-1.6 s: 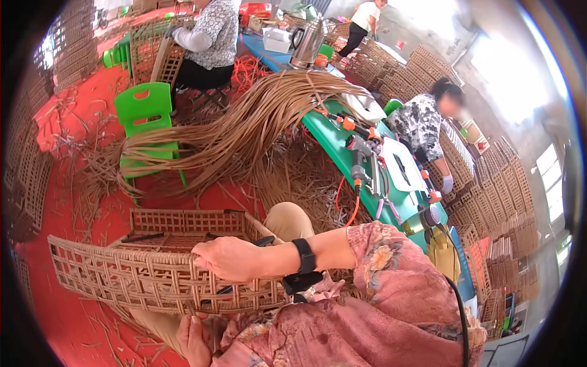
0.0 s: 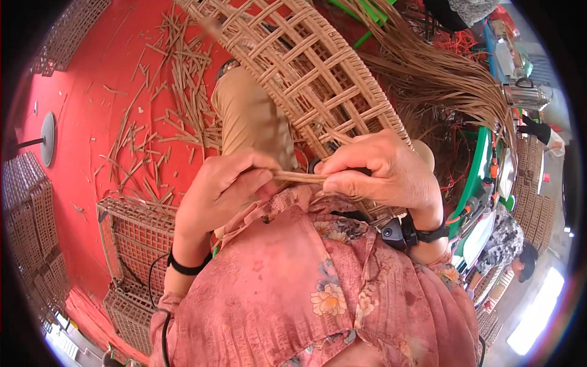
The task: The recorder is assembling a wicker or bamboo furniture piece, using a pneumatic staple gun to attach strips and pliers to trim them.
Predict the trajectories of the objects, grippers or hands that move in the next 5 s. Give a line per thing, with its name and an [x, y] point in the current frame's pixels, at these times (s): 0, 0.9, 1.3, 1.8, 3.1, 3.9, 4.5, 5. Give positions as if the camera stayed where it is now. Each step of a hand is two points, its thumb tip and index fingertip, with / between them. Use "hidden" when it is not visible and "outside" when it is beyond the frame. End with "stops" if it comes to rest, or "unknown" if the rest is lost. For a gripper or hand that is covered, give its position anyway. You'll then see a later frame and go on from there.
woven wicker basket: [307, 78] [308, 82] [303, 88] [309, 96] [335, 119] [313, 106] [389, 73] [387, 41]
tan wicker strip: [298, 177] [333, 164] [335, 132] [324, 140] [261, 168] [301, 113] [379, 61] [426, 50]
left hand: [265, 171]/[273, 172] [311, 139]/[281, 125] [318, 143]/[297, 122] [319, 143]/[301, 120] [196, 191]/[196, 205] [292, 124]/[293, 146] [372, 72]/[369, 88] [424, 57]/[418, 69]
right hand: [329, 189]/[328, 181] [362, 160]/[366, 164] [354, 134]/[368, 136] [346, 133]/[356, 133] [402, 119]/[409, 94] [413, 165]/[422, 154] [464, 116]/[461, 114] [474, 84]/[468, 86]

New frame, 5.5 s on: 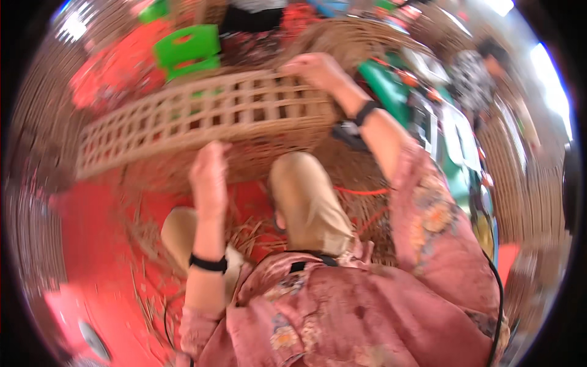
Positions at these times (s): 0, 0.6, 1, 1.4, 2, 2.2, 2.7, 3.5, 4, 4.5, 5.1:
woven wicker basket: [211, 124] [214, 123] [208, 127] [204, 128] [186, 146] [173, 153] [166, 155] [167, 152] [166, 156] [165, 156] [161, 158]
grey pneumatic staple gun: hidden [430, 112] [425, 104] [427, 98] [289, 118] [249, 136] [236, 142] [224, 138] [222, 135] [220, 134] [214, 131]
left hand: [216, 145]/[229, 149] [205, 151]/[215, 164] [208, 155]/[219, 168] [231, 142]/[242, 152] [231, 145]/[235, 149] [224, 147]/[222, 151] [227, 151]/[207, 139] [231, 150]/[213, 138] [231, 148]/[212, 137] [231, 150]/[212, 138] [228, 152]/[212, 139]
right hand: [288, 69]/[290, 70] [368, 73]/[381, 64] [402, 114]/[419, 112] [434, 119]/[446, 104] [333, 141]/[332, 115] [298, 161]/[299, 135] [284, 164]/[288, 142] [267, 147]/[280, 132] [268, 147]/[272, 126] [262, 141]/[271, 125] [258, 148]/[263, 132]

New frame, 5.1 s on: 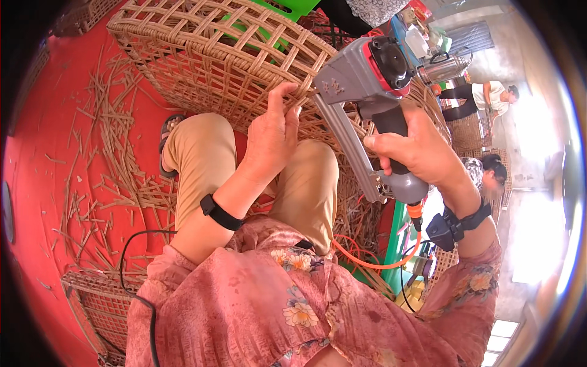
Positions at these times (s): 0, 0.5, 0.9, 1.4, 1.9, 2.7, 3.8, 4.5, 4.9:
woven wicker basket: [229, 64] [251, 66] [284, 77] [289, 79] [289, 86] [300, 83] [268, 66] stops
tan wicker strip: [301, 93] [291, 95] hidden hidden hidden [289, 95] [299, 104] [309, 105] [309, 102]
grey pneumatic staple gun: [369, 103] [398, 133] [437, 171] [425, 159] [422, 170] stops
pink-handled cutting pliers: hidden hidden hidden [414, 234] [414, 234] [402, 223] [400, 174] [345, 118] [340, 114]
left hand: [294, 110]/[292, 88] [289, 108]/[281, 93] [274, 88]/[269, 97] [279, 71]/[264, 95] [282, 75]/[264, 97] [286, 104]/[281, 106] [295, 126]/[285, 112] [301, 116]/[311, 122] [299, 113]/[309, 119]
right hand: [370, 138]/[367, 126] [394, 166]/[391, 141] [431, 183]/[431, 167] [415, 161]/[421, 160] [414, 171]/[427, 174] [407, 238]/[408, 236] [357, 192]/[360, 134] [323, 128]/[351, 98] [322, 130]/[344, 105]

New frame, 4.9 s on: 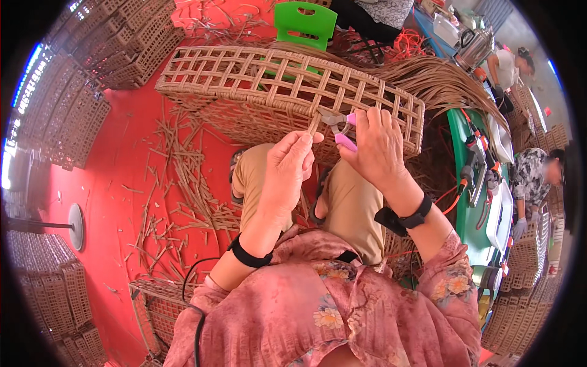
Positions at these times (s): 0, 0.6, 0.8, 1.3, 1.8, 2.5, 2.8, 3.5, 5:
woven wicker basket: [289, 99] [289, 99] [289, 99] [297, 101] [306, 102] [298, 101] [295, 100] [306, 103] [286, 100]
tan wicker strip: [315, 124] [317, 134] [302, 146] hidden hidden hidden hidden hidden hidden
pink-handled cutting pliers: [341, 128] [343, 127] [351, 130] [478, 201] [479, 218] [471, 222] stops
left hand: [307, 135]/[320, 139] [307, 149]/[316, 155] [282, 163]/[286, 159] [304, 121]/[307, 99] [319, 125]/[324, 108] [298, 120]/[306, 99] [332, 125]/[336, 109] [340, 119]/[340, 112] [304, 122]/[309, 104]
right hand: [347, 145]/[359, 117] [354, 142]/[360, 123] [359, 141]/[368, 119] [472, 198]/[492, 197] [468, 217]/[481, 224] [354, 134]/[359, 114] [361, 137]/[367, 123] [362, 135]/[362, 128] [326, 127]/[327, 111]

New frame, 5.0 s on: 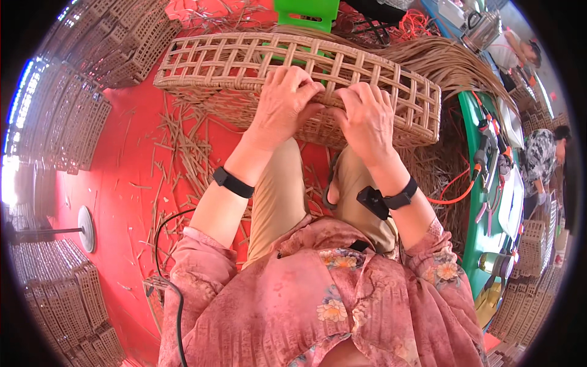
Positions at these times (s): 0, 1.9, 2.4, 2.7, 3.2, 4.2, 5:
woven wicker basket: [298, 84] [282, 84] [289, 79] [289, 82] [304, 74] [244, 56] [275, 57]
left hand: [319, 107]/[324, 88] [236, 91]/[230, 74] [248, 87]/[238, 66] [251, 87]/[249, 70] [256, 59]/[254, 44] [126, 49]/[130, 46] [190, 104]/[201, 104]
right hand: [342, 111]/[344, 95] [268, 88]/[266, 78] [270, 86]/[267, 76] [269, 86]/[268, 75] [453, 102]/[454, 101] [376, 68]/[383, 73] [382, 82]/[376, 92]

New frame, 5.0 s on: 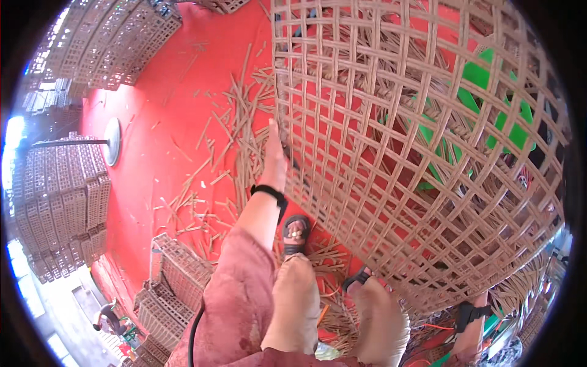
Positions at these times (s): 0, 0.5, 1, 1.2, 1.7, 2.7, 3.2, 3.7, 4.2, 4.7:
woven wicker basket: [413, 147] [340, 172] [113, 99] hidden hidden hidden hidden hidden hidden hidden
left hand: [266, 120]/[281, 123] [147, 209]/[165, 210] [75, 248]/[85, 255] [36, 220]/[44, 225] unknown

